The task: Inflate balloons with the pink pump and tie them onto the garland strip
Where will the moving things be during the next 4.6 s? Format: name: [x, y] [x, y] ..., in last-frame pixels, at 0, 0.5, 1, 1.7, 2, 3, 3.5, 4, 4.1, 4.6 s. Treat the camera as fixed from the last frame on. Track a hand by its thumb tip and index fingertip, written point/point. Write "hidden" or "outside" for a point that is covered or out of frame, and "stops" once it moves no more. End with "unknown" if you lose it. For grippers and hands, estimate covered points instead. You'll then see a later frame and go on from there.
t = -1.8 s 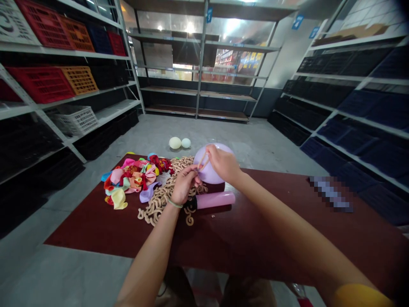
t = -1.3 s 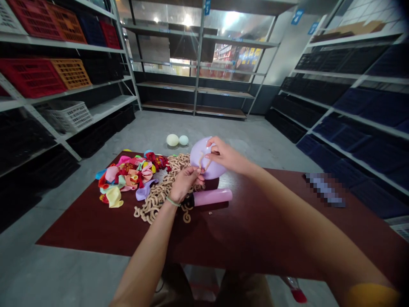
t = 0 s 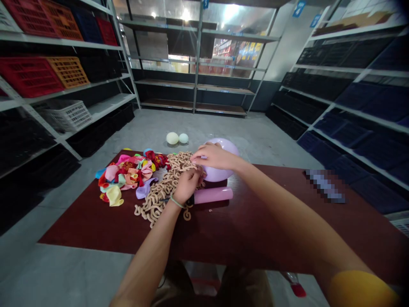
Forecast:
lavender balloon: [221, 158] [205, 150] [207, 152] [211, 151] [218, 153] [213, 154] stops
tan tie strip: [196, 164] [197, 163] [188, 163] [188, 166] [186, 167] [200, 179] [200, 175] stops
left hand: [202, 167]/[205, 178] [194, 162]/[198, 167] [202, 166]/[200, 167] [202, 168]/[199, 170] [196, 166]/[196, 173] [208, 179]/[208, 179] [209, 174]/[207, 176] [209, 175]/[208, 176] [210, 174]/[208, 177] [205, 171]/[204, 175]
right hand: [194, 161]/[193, 165] [208, 156]/[207, 160] [215, 156]/[211, 155] [202, 165]/[203, 166] [200, 168]/[201, 169] [216, 177]/[214, 178] [224, 175]/[220, 173] [216, 177]/[216, 176] [217, 176]/[216, 175] [220, 175]/[216, 172]

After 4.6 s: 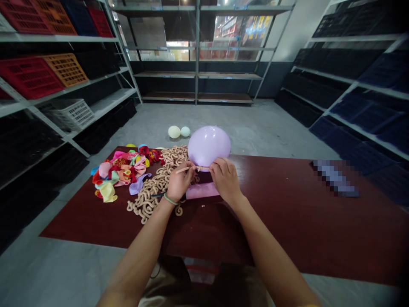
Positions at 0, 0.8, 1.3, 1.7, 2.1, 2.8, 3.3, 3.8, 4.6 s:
lavender balloon: [209, 146] [208, 148] [197, 149] stops
lavender balloon: [137, 186] [137, 186] [137, 186] [137, 186] [137, 186] [148, 181] [198, 161] [193, 164] [198, 166]
tan tie strip: [188, 169] [186, 164] [199, 101] hidden hidden hidden hidden hidden hidden
left hand: [195, 166]/[195, 170] [191, 162]/[191, 163] [203, 163]/[202, 149] [167, 167]/[171, 163] [129, 180]/[133, 177] [139, 180]/[141, 175] [199, 167]/[200, 166] [192, 161]/[192, 162] [197, 165]/[200, 162]
right hand: [212, 169]/[208, 167] [220, 165]/[219, 159] [223, 164]/[219, 151] [208, 173]/[202, 166] [163, 175]/[157, 173] [160, 170]/[157, 171] [201, 158]/[202, 158] [207, 169]/[207, 168] [200, 163]/[200, 164]

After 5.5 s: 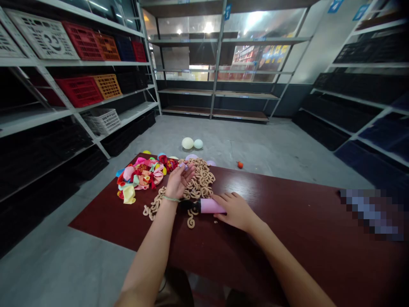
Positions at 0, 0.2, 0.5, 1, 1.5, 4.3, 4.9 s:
lavender balloon: [185, 168] [169, 163] [181, 167] [183, 168] [180, 171] hidden [140, 152]
pink hand pump: [213, 206] [226, 195] [223, 191] [222, 190] [214, 193] [210, 197] [209, 196]
left hand: [184, 165]/[187, 162] [172, 162]/[173, 159] [183, 165]/[184, 163] [187, 166]/[189, 163] [184, 165]/[190, 166] unknown
right hand: [217, 215]/[212, 197] [229, 201]/[227, 187] [226, 198]/[226, 183] [226, 198]/[226, 183] [219, 201]/[219, 189] stops

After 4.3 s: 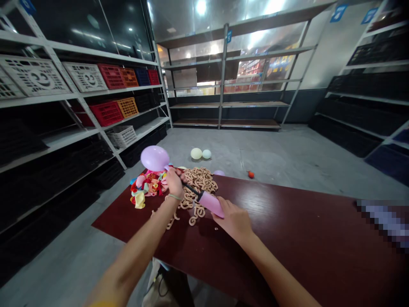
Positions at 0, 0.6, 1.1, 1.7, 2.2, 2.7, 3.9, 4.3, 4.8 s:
lavender balloon: hidden [148, 162] [143, 155] [156, 170] [158, 170] [150, 174] [144, 170] [149, 180] [150, 173]
pink hand pump: [210, 203] [209, 202] [221, 197] [233, 196] [218, 196] [222, 195] [232, 192] [221, 195] [216, 197]
right hand: [217, 211]/[218, 198] [218, 209]/[219, 197] [227, 203]/[225, 190] [242, 201]/[239, 189] [228, 204]/[225, 191] [231, 201]/[229, 187] [241, 196]/[242, 186] [230, 201]/[228, 189] [224, 202]/[225, 191]

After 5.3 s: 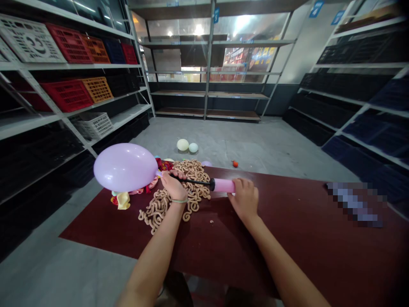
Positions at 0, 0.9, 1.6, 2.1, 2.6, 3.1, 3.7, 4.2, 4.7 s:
lavender balloon: [126, 167] [132, 163] [125, 170] [123, 173] [122, 164] [122, 157] [114, 166] [128, 165] [123, 168]
pink hand pump: [224, 185] [210, 190] [210, 188] [210, 189] [217, 188] [225, 184] [226, 184] [214, 188] [208, 191]
left hand: [169, 169]/[173, 173] [179, 171]/[181, 174] [177, 171]/[179, 174] [177, 172]/[181, 175] [171, 172]/[174, 176] [170, 170]/[173, 173] [168, 170]/[171, 174] [176, 171]/[180, 175] [175, 173]/[179, 177]
right hand: [231, 189]/[232, 182] [217, 196]/[218, 184] [222, 194]/[219, 182] [218, 194]/[217, 182] [226, 194]/[224, 183] [234, 190]/[232, 179] [236, 188]/[234, 177] [224, 194]/[221, 181] [218, 196]/[216, 184]

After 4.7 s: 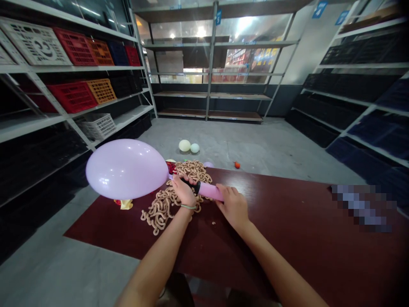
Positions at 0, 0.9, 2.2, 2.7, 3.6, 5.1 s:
lavender balloon: [127, 169] [124, 169] [210, 149] [240, 165] [247, 155] [205, 149]
pink hand pump: [210, 192] [210, 193] [214, 205] stops
left hand: [177, 174]/[182, 178] [177, 173]/[181, 177] [199, 179]/[199, 184] [209, 186]/[206, 189] [211, 179]/[211, 182] [186, 172]/[188, 172]
right hand: [220, 197]/[219, 185] [216, 201]/[215, 186] [232, 182]/[224, 171] [213, 182]/[207, 177] [223, 176]/[212, 176] [212, 164]/[209, 163]

